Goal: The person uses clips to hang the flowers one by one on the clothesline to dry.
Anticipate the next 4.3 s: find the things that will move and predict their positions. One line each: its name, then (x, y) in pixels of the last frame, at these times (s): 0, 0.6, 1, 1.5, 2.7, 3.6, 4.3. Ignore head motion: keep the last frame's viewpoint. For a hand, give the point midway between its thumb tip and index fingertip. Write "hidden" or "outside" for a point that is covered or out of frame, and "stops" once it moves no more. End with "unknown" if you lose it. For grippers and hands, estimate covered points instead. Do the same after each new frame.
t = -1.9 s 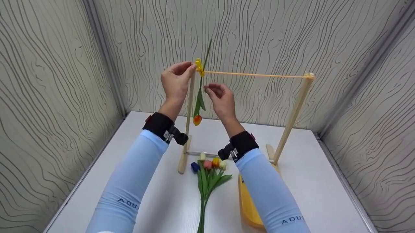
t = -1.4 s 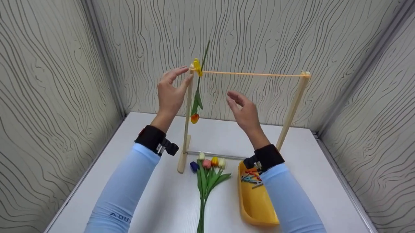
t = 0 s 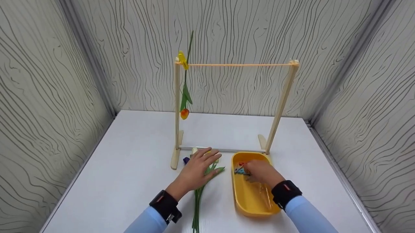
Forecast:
gray clothespin: hidden hidden hidden (238, 160) (213, 142) (216, 146) (223, 146)
left hand: (225, 168) (229, 173) (229, 173) (230, 170) (221, 155) (223, 153) (212, 179)
right hand: (252, 183) (250, 180) (251, 183) (239, 168) (216, 148) (218, 144) (227, 143)

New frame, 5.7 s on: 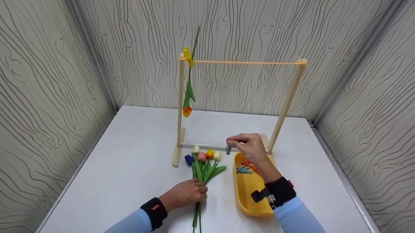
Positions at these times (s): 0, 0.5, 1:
pink tulip: (202, 177) (204, 176) (206, 138)
gray clothespin: (228, 150) (229, 146) (231, 134)
left hand: (208, 202) (212, 185) (213, 144)
right hand: (232, 146) (234, 143) (238, 131)

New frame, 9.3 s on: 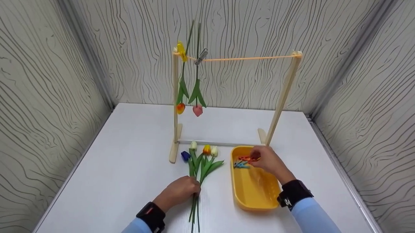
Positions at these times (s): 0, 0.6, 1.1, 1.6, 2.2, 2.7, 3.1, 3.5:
blue tulip: (194, 177) (193, 178) (192, 170) (188, 146) (202, 118) (208, 95) (212, 81) hidden
red clothespin: (254, 159) (253, 156) (251, 143) (249, 132) (246, 110) (249, 86) (247, 64) hidden
left hand: (202, 198) (204, 192) (205, 171) (201, 148) (211, 122) (215, 103) (220, 90) unknown
right hand: (254, 166) (256, 161) (254, 148) (253, 135) (254, 110) (258, 85) (257, 62) unknown

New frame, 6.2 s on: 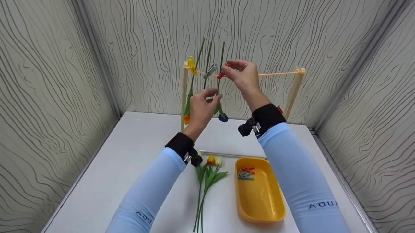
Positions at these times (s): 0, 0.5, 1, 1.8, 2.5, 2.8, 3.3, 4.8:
light blue clothespin: (246, 178) (246, 178) (246, 178) (246, 178) (246, 178) (245, 178) (246, 174) (251, 157)
left hand: (225, 98) (223, 101) (209, 115) (218, 164) (219, 183) (220, 186) (239, 192) (242, 195)
right hand: (230, 71) (245, 65) (264, 110) (251, 175) (253, 180) (254, 181) (252, 180) (252, 161)

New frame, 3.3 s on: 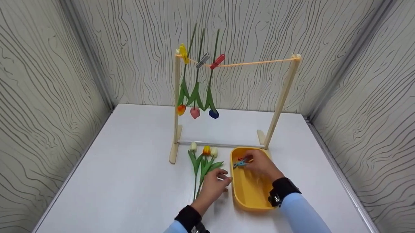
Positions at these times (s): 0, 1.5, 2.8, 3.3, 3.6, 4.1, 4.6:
white tulip: (196, 176) (196, 176) (194, 173) (193, 172) (195, 171) (191, 149) (194, 129)
light blue clothespin: (242, 163) (247, 147) (235, 152) (235, 155) (235, 153) (239, 140) (246, 123)
left hand: (235, 181) (238, 184) (201, 193) (199, 192) (200, 184) (199, 159) (202, 128)
right hand: (248, 169) (248, 151) (238, 157) (240, 158) (240, 154) (245, 142) (253, 126)

